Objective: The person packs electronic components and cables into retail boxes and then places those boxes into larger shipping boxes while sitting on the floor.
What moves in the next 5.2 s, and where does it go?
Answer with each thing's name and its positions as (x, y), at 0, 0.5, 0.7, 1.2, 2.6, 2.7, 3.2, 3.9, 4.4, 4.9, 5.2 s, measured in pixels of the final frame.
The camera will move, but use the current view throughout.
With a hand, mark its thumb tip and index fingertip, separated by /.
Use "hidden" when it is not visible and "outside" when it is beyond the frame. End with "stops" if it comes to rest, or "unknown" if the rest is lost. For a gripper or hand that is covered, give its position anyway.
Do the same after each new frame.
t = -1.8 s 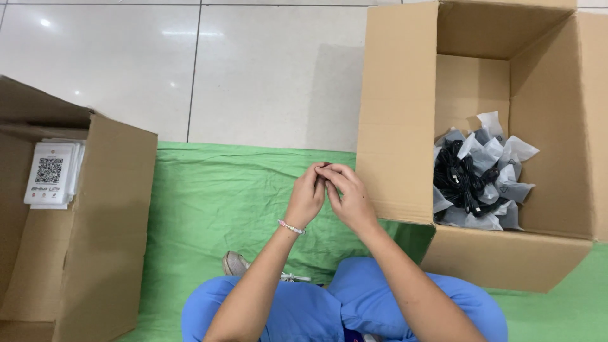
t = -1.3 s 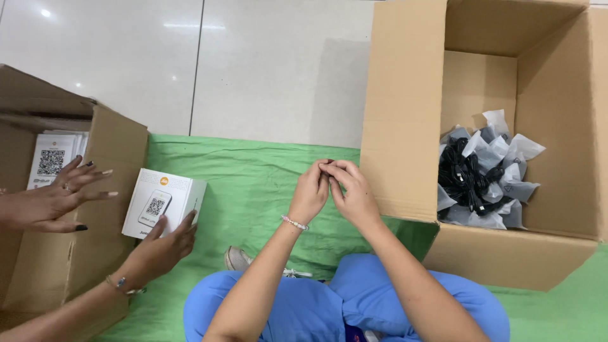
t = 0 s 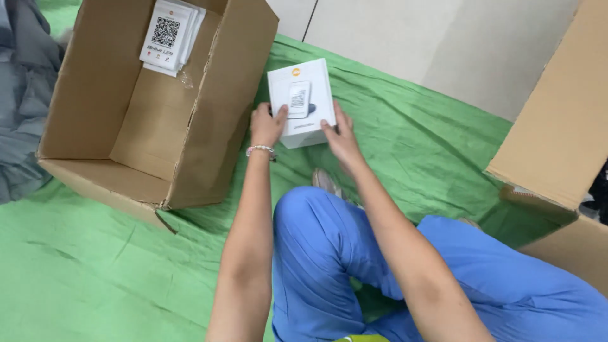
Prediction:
white retail box with QR device picture: (302, 103) (419, 159) (415, 163) (417, 154) (440, 150) (429, 150) (437, 148) stops
white folded cardboard insert: hidden hidden hidden hidden (419, 143) (419, 143) (417, 142) (424, 153) (357, 154) (338, 154) (337, 153)
power adapter in translucent wrap: hidden hidden hidden hidden hidden hidden hidden hidden (423, 150) (405, 137) (397, 138)
left hand: (286, 108)/(270, 106) (399, 152)/(377, 129) (389, 135)/(377, 131) (382, 121)/(384, 132) (412, 117)/(409, 109) (400, 80)/(391, 82) (396, 163)/(407, 118) (382, 168)/(401, 133) (314, 136)/(333, 106) (323, 133)/(337, 123) (319, 128)/(331, 118)
right hand: (323, 122)/(335, 101) (439, 169)/(441, 160) (435, 191)/(426, 188) (439, 208)/(430, 179) (411, 172)/(416, 150) (407, 171)/(411, 151) (415, 159)/(415, 159) (419, 178)/(424, 173) (363, 206)/(357, 200) (403, 145)/(416, 122) (391, 155)/(407, 130)

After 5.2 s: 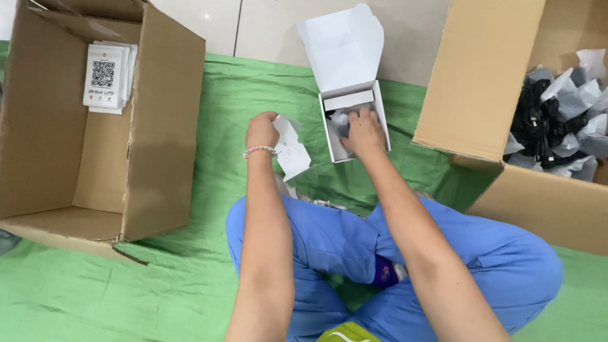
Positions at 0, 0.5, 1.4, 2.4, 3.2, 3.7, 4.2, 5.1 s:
white folded cardboard insert: (290, 148) (299, 141) (299, 141) (299, 141) (299, 141) (314, 145) (367, 140) (362, 133)
power adapter in translucent wrap: (342, 123) (373, 116) hidden hidden hidden hidden hidden hidden
coiled black cable: (331, 115) (357, 95) (606, 144) stops
left hand: (270, 128)/(279, 116) (331, 106)/(330, 81) (392, 118)/(395, 105) (341, 158)/(338, 114) (346, 164)/(337, 108) (317, 173)/(306, 106) (373, 142)/(323, 100) (328, 131)/(321, 130)
right hand: (342, 140)/(352, 113) (360, 131)/(379, 106) (403, 145)/(398, 122) (366, 136)/(369, 127) (360, 133)/(360, 131) (362, 129)/(365, 117) (364, 127)/(359, 113) (427, 122)/(402, 116)

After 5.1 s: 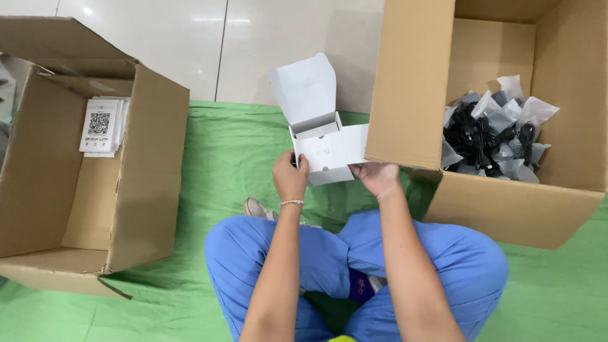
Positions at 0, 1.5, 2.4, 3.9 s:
left hand: (302, 155)/(297, 156) (299, 147)/(292, 142) (303, 163)/(300, 135) (287, 81)/(296, 84)
right hand: (386, 142)/(365, 140) (348, 156)/(347, 145) (347, 157)/(340, 146) (343, 158)/(346, 125)

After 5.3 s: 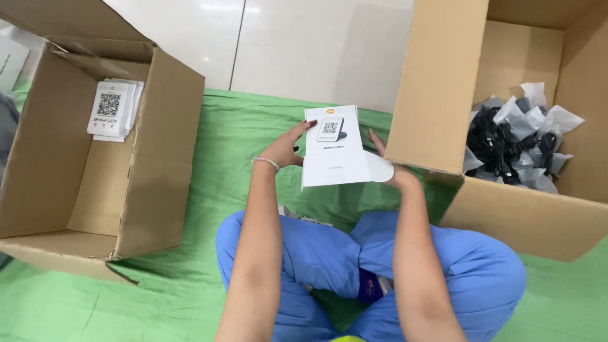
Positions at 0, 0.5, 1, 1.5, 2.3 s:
white retail box with QR device picture: (333, 147) (336, 146) (335, 139) (331, 134) (349, 133)
left hand: (308, 165)/(316, 121) (330, 159)/(319, 121) (332, 162)/(316, 146) (326, 171)/(305, 137) (327, 133)/(321, 120)
right hand: (364, 172)/(372, 130) (354, 162)/(368, 136) (357, 163)/(354, 156) (348, 164)/(361, 142) (372, 144)/(372, 140)

